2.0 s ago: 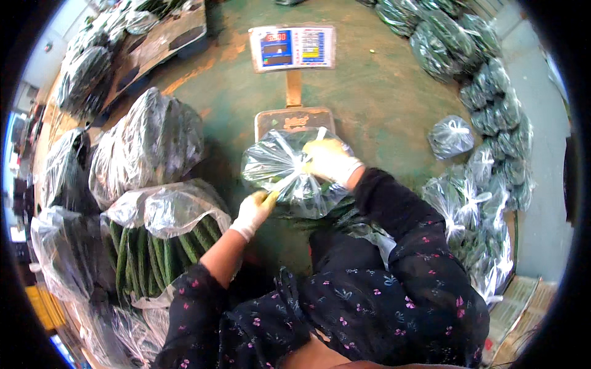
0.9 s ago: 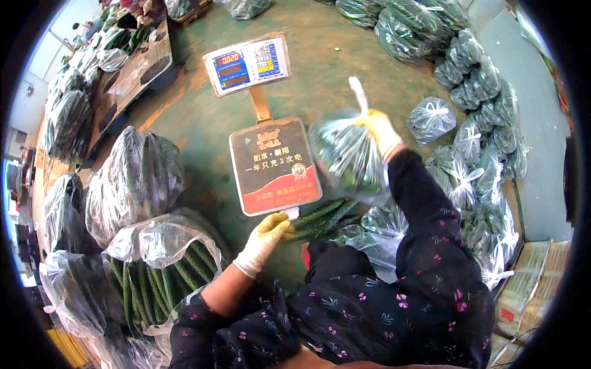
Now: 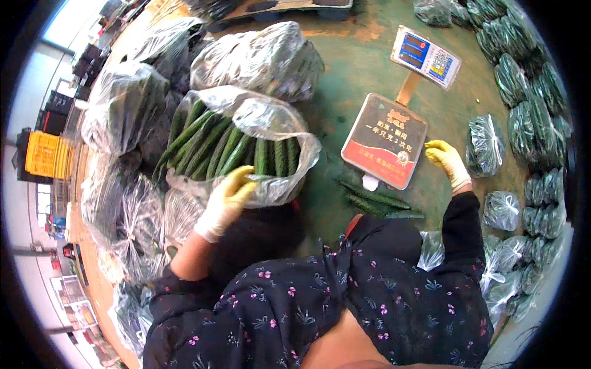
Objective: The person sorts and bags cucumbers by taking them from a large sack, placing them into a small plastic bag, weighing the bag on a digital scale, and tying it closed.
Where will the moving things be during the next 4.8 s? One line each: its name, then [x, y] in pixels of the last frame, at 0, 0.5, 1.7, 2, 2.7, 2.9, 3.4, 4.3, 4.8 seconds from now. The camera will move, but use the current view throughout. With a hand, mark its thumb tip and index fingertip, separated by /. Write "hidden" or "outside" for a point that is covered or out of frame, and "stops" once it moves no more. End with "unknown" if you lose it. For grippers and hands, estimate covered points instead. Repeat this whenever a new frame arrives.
stack of white plastic bags: hidden [223, 319] [246, 322] [248, 318] [250, 309] [254, 303] [247, 319] [255, 320] [259, 309]
left hand: [253, 186]/[252, 170] [178, 279]/[184, 282] [246, 309]/[231, 297] [274, 322]/[277, 320] [239, 314]/[237, 312] [242, 310]/[240, 309] [247, 315]/[239, 306] [245, 329]/[246, 332] [251, 319]/[252, 320]
right hand: [430, 151]/[427, 146] [369, 162]/[361, 157] [336, 186]/[332, 183] [351, 184]/[348, 181] [346, 191]/[345, 188] [349, 191]/[347, 188] [354, 187]/[353, 186] stops

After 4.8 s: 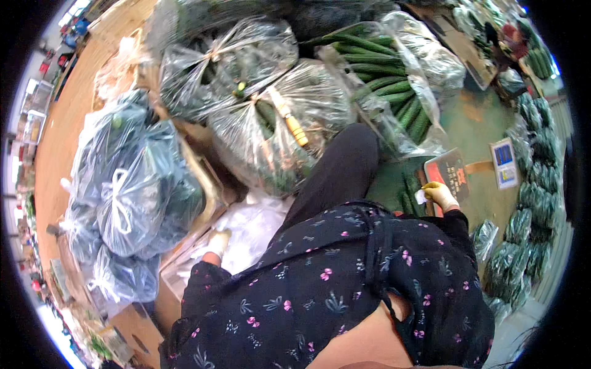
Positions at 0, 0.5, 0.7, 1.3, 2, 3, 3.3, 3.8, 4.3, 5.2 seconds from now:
stack of white plastic bags: [249, 231] [238, 253] [232, 258] [245, 235] [235, 179] [276, 206] [254, 193] [239, 50] [261, 64] [261, 64]
small clear plastic bag: hidden hidden hidden hidden [249, 131] [437, 80] [455, 97] [475, 163] [463, 168] [422, 174]
left hand: [229, 235]/[225, 237] [206, 253]/[205, 248] [201, 262]/[201, 257] [236, 227]/[234, 220] [252, 131]/[256, 120] [281, 206]/[289, 202] [247, 173]/[249, 161] [256, 46]/[241, 27] [435, 158]/[442, 169] [434, 184]/[435, 182]
right hand: [425, 190]/[422, 188] [429, 186]/[426, 185] [430, 188]/[427, 187] [431, 178]/[427, 174] [282, 154]/[268, 103] [488, 104]/[474, 92] [500, 132]/[489, 115] [512, 184]/[498, 158] [502, 187]/[495, 174] [429, 194]/[431, 195]

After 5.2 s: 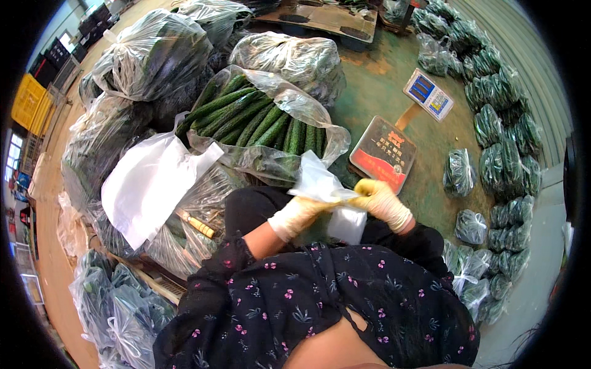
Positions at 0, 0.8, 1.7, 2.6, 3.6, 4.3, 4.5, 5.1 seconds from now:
small clear plastic bag: [328, 192] [342, 184] [328, 227] [324, 208] [340, 213] [347, 213] [347, 209] [320, 207]
pair of cucumbers: hidden hidden [303, 149] [306, 135] [339, 145] [391, 145] [419, 135] [449, 203]
left hand: [339, 199]/[344, 191] [283, 173]/[280, 167] [337, 221]/[340, 227] [333, 204]/[341, 205] [332, 200]/[341, 201] [309, 182]/[329, 183] [303, 179]/[324, 181] [300, 233]/[288, 233]
right hand: [350, 201]/[355, 199] [399, 172]/[397, 164] [298, 198]/[287, 189] [305, 154]/[329, 139] [367, 164]/[332, 160] [385, 168]/[372, 139] [404, 166]/[400, 135] [434, 210]/[438, 200]

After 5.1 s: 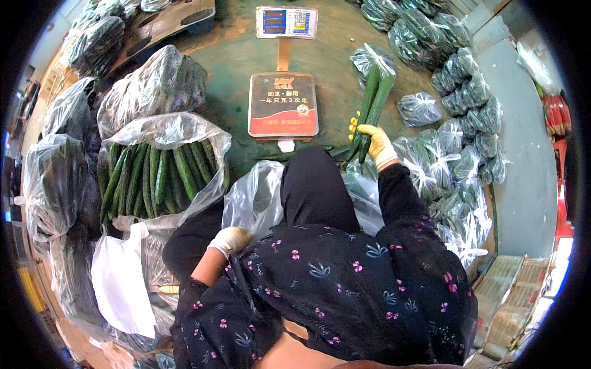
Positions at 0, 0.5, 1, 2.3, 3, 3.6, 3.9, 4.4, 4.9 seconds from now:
pair of cucumbers: [371, 111] [384, 71] [283, 52] [221, 70] [212, 82] [150, 137] [134, 165] [201, 96] [262, 61]
small clear plastic bag: hidden hidden [252, 314] [265, 295] [259, 307] [159, 319] [154, 223] [175, 172] [210, 141]
left hand: [252, 234]/[245, 239] [197, 262]/[205, 258] [257, 335]/[256, 335] [262, 294]/[279, 288] [273, 306]/[274, 304] [127, 330]/[118, 316] [122, 198]/[135, 202] [83, 229]/[93, 223] [185, 206]/[221, 196]
right hand: [360, 127]/[359, 114] [376, 85]/[362, 61] [279, 51]/[262, 45] [212, 65]/[204, 65] [205, 80]/[191, 79] [172, 167]/[153, 147] [176, 211]/[150, 191] [204, 101]/[190, 96] [277, 47]/[249, 62]

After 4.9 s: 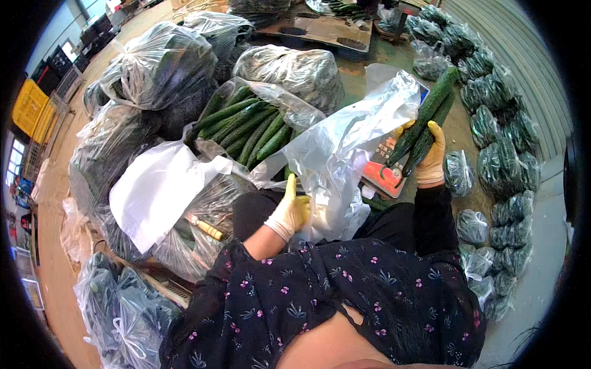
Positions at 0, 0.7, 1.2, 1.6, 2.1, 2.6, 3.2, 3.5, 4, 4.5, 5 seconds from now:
pair of cucumbers: [423, 125] [420, 142] [345, 141] [426, 132] [439, 132] [427, 122] [436, 136] [312, 173] [350, 219] [343, 214] hidden
small clear plastic bag: [344, 148] [306, 164] [298, 162] [324, 143] [352, 175] [348, 174] [312, 160] [304, 155] [339, 213] [336, 213] [334, 211]
cucumber: hidden hidden hidden hidden hidden hidden hidden hidden [297, 154] [297, 154] [319, 143]
left hand: [292, 176]/[322, 190] [308, 158]/[310, 160] [337, 178]/[325, 172] [246, 146]/[245, 149] [292, 167]/[271, 148] [325, 160]/[324, 153] [299, 96]/[321, 106] [236, 87]/[259, 103] [320, 184]/[321, 187] [316, 195]/[325, 205] [326, 206]/[325, 214]
right hand: [434, 123]/[414, 119] [412, 161]/[401, 146] [343, 173]/[331, 158] [423, 143]/[407, 127] [441, 146]/[420, 127] [427, 140]/[409, 124] [375, 152]/[384, 111] [335, 189]/[334, 165] [372, 239]/[370, 220] [313, 156]/[315, 159] [318, 143]/[315, 147]

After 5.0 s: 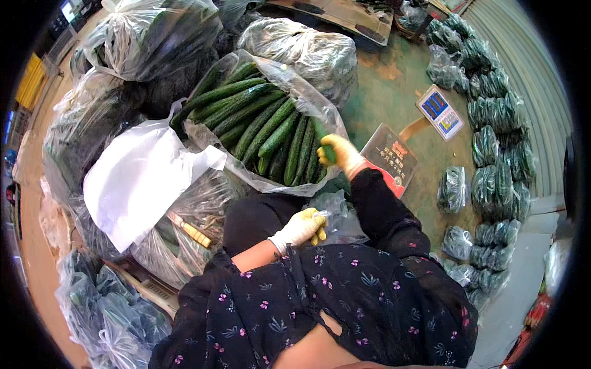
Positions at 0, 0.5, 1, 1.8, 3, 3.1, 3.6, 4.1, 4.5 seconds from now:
small clear plastic bag: [332, 220] [346, 222] [347, 221] [322, 218] [345, 233] [344, 232] [347, 222] [353, 221] [347, 219]
cucumber: [324, 140] [342, 150] [332, 217] hidden hidden hidden hidden hidden hidden
pair of cucumbers: [303, 152] [303, 152] [303, 152] [301, 151] [397, 165] [395, 166] [323, 218] [343, 226] [351, 226]
left hand: [326, 217]/[324, 224] [320, 200]/[335, 203] [312, 186]/[335, 193] [337, 219]/[339, 214] [309, 187]/[325, 189] [307, 186]/[324, 188] [303, 184]/[321, 185] [314, 203]/[334, 198] [337, 234]/[345, 216]
right hand: [323, 139]/[318, 142] [361, 160]/[335, 159] [329, 226]/[326, 216] [292, 165]/[322, 148] [375, 192]/[366, 158] [366, 197]/[360, 160] [336, 231]/[327, 214] [361, 228]/[367, 221] [351, 193]/[347, 193]

